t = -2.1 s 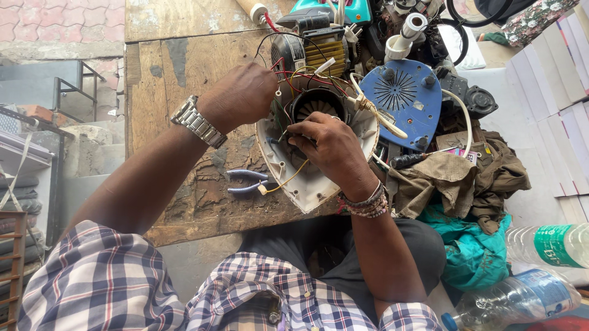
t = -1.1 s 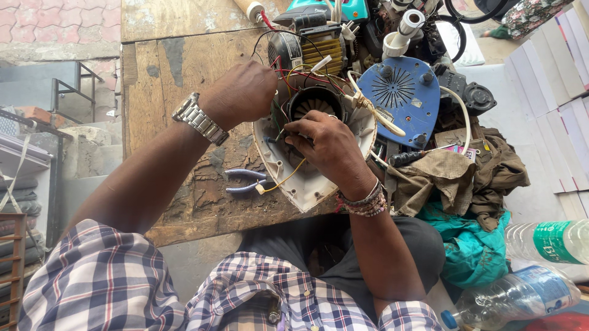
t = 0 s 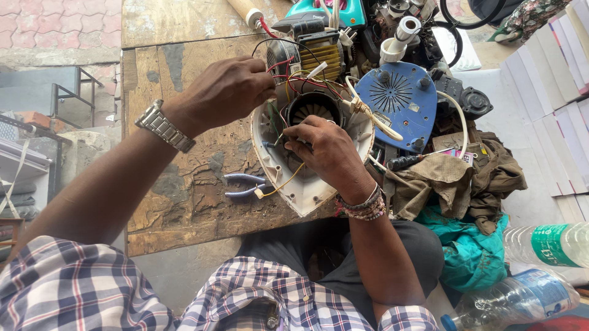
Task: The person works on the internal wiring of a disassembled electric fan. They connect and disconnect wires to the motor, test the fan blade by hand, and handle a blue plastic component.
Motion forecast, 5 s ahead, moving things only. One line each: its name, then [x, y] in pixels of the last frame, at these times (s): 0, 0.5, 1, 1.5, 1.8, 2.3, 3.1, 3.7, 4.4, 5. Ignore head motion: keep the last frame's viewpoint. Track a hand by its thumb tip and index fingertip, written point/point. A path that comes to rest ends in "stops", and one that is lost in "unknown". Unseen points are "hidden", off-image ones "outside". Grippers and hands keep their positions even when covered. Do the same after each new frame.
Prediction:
white plastic motor housing: [312, 141] [312, 141] [312, 141] [312, 141] [312, 141] [312, 141] [312, 141] [315, 140] [318, 140] [335, 142]
bundle of colored wires with white connector: [285, 76] [284, 80] [290, 82] [283, 81] [285, 80] [285, 80] [281, 83] [269, 86] [254, 72] [254, 72]
left hand: [275, 95]/[266, 90] [270, 96]/[276, 93] [271, 110]/[285, 101] [262, 103]/[250, 113] [258, 98]/[252, 109] [263, 102]/[253, 111] [278, 107]/[262, 114] [266, 137]/[267, 132] [270, 125]/[265, 115] [287, 121]/[289, 97]
right hand: [287, 147]/[287, 133] [287, 148]/[286, 134] [287, 147]/[286, 134] [289, 147]/[287, 135] [288, 147]/[286, 135] [288, 148]/[286, 136] [296, 157]/[291, 128] [289, 145]/[288, 122] [286, 138]/[280, 122] [306, 119]/[309, 112]

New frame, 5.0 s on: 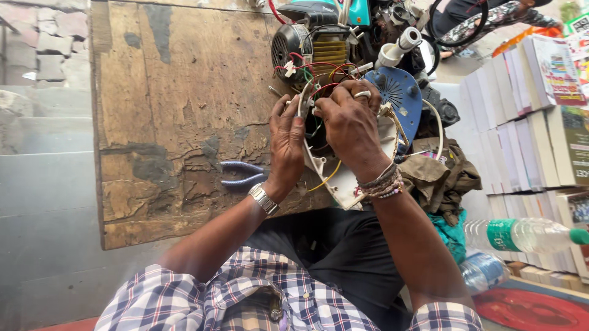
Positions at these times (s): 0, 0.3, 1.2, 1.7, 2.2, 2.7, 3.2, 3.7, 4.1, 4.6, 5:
white plastic motor housing: [342, 138] [353, 139] [352, 142] [354, 144] [356, 145] [354, 144] [352, 139] [329, 136] stops
yellow wire with white connector: [324, 182] [324, 182] [324, 182] [324, 182] [324, 182] [324, 182] [324, 182] [324, 182] [315, 192] [307, 152] [298, 145]
left hand: [300, 113]/[301, 88] [313, 113]/[314, 88] [309, 118]/[309, 93] [312, 121]/[312, 94] [315, 121]/[316, 95] [312, 121]/[313, 96] [308, 112]/[311, 87] [277, 111]/[279, 91] [265, 183]/[272, 180] [282, 144]/[286, 145] [281, 143]/[276, 129]
right hand: [315, 112]/[318, 105] [328, 115]/[329, 103] [321, 113]/[328, 108] [319, 117]/[324, 109] [322, 116]/[327, 108] [321, 121]/[320, 113] [310, 111]/[313, 107] [323, 135]/[323, 122] [316, 164]/[317, 151] [306, 157]/[304, 144] [300, 149]/[301, 140]

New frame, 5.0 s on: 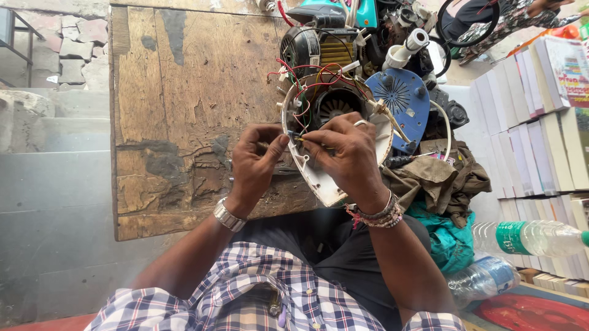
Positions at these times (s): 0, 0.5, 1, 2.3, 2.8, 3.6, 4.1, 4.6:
white plastic motor housing: [336, 135] [353, 132] [354, 131] [335, 130] stops
bundle of colored wires with white connector: [304, 72] [304, 72] [304, 72] [304, 72] [304, 72] [323, 70] [288, 74] [298, 53]
knotted white power cord: [387, 114] [387, 114] [387, 114] [387, 114] [402, 118] [431, 102] [403, 125] [419, 96]
yellow wire with white connector: [302, 140] hidden hidden [327, 127] stops
left hand: [287, 142]/[283, 128] [333, 166]/[300, 101] [336, 169]/[304, 105] [297, 157]/[279, 103] [261, 64]/[263, 66] [290, 48]/[295, 14] [252, 16]/outside [257, 42]/outside
right hand: [306, 147]/[307, 138] [322, 125]/[322, 119] [322, 129]/[318, 119] [376, 105]/[381, 92] [389, 125]/[391, 110] [416, 112]/[415, 102] [386, 135]/[386, 126] [409, 111]/[405, 104]

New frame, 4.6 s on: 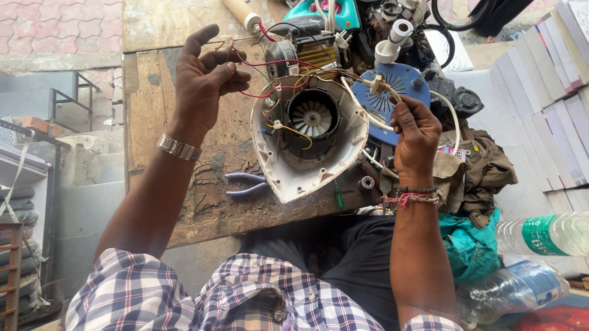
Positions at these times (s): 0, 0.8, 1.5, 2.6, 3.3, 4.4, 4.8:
bundle of colored wires with white connector: [269, 66] [267, 68] [286, 106] [290, 116] [284, 118] [287, 116] [296, 112]
knotted white power cord: [387, 88] [383, 88] [373, 102] [364, 106] stops
left hand: [232, 63]/[217, 26] [228, 60]/[215, 33] [257, 147]/[264, 117] [295, 191]/[286, 171] [305, 207]/[305, 180] [255, 130]/[254, 125] [293, 128]/[302, 93]
right hand: [400, 105]/[396, 99] [397, 106]/[394, 98] [386, 111]/[383, 101] [372, 117]/[376, 94] [309, 123]/[308, 79] [370, 129]/[381, 92] [354, 118]/[360, 94]

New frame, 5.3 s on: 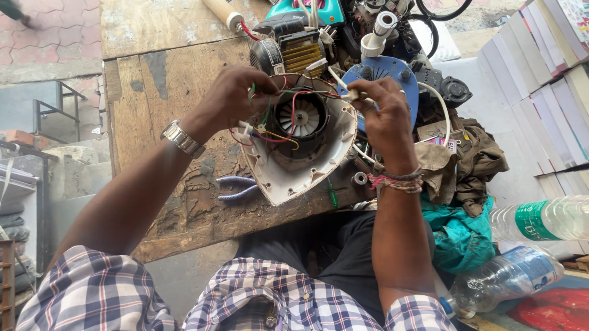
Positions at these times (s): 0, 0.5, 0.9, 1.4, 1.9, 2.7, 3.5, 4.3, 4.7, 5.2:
white plastic motor housing: [297, 136] [297, 136] [297, 136] [297, 136] [297, 136] [297, 136] [298, 137] [286, 136] stops
bundle of colored wires with white connector: [273, 106] [249, 90] [237, 81] [245, 70] [245, 70] [245, 70] [245, 70] [245, 70] [264, 53] [287, 51]
knotted white power cord: [354, 95] [360, 90] [332, 117] [336, 116] [344, 88] [347, 98] [339, 89] [347, 109] [337, 102] [377, 119]
left hand: [277, 102]/[280, 96] [251, 92]/[253, 84] [233, 75]/[230, 61] [268, 148]/[273, 134] [290, 158]/[287, 142] [305, 134]/[304, 105] [275, 130]/[270, 106] [262, 114]/[249, 77] [277, 96]/[277, 95] [285, 62]/[284, 37]
right hand: [354, 100]/[349, 86] [361, 95]/[361, 78] [330, 122]/[326, 105] [340, 119]/[335, 105] [348, 93]/[349, 80] [356, 94]/[348, 89] [356, 91]/[339, 90] [354, 102]/[352, 89] [322, 98]/[319, 88] [315, 104]/[312, 90]

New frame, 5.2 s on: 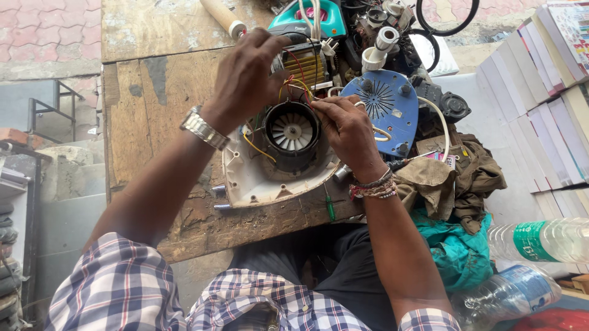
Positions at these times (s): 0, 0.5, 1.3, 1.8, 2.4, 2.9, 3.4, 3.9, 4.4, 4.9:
bundle of colored wires with white connector: [290, 66] [268, 70] [284, 63] [276, 108] [263, 126] [272, 125] [284, 120] [276, 120] [291, 132] [292, 132]
knotted white power cord: [377, 133] [377, 133] [333, 108] [377, 137] stops
left hand: [286, 73]/[286, 48] [258, 110]/[248, 104] [280, 50]/[287, 36] [270, 126]/[270, 119] [260, 155]/[258, 141] [285, 177]/[287, 158] [299, 97]/[308, 84] [284, 58]/[290, 53] [302, 81]/[300, 76] [312, 102]/[318, 93]
right hand: [316, 116]/[312, 102] [318, 113]/[316, 102] [323, 93]/[324, 75] [336, 85]/[338, 76] [305, 103]/[305, 94] [316, 88]/[314, 77] [308, 94]/[311, 87] [335, 87]/[336, 70] [309, 98]/[307, 85] [336, 75]/[336, 71]

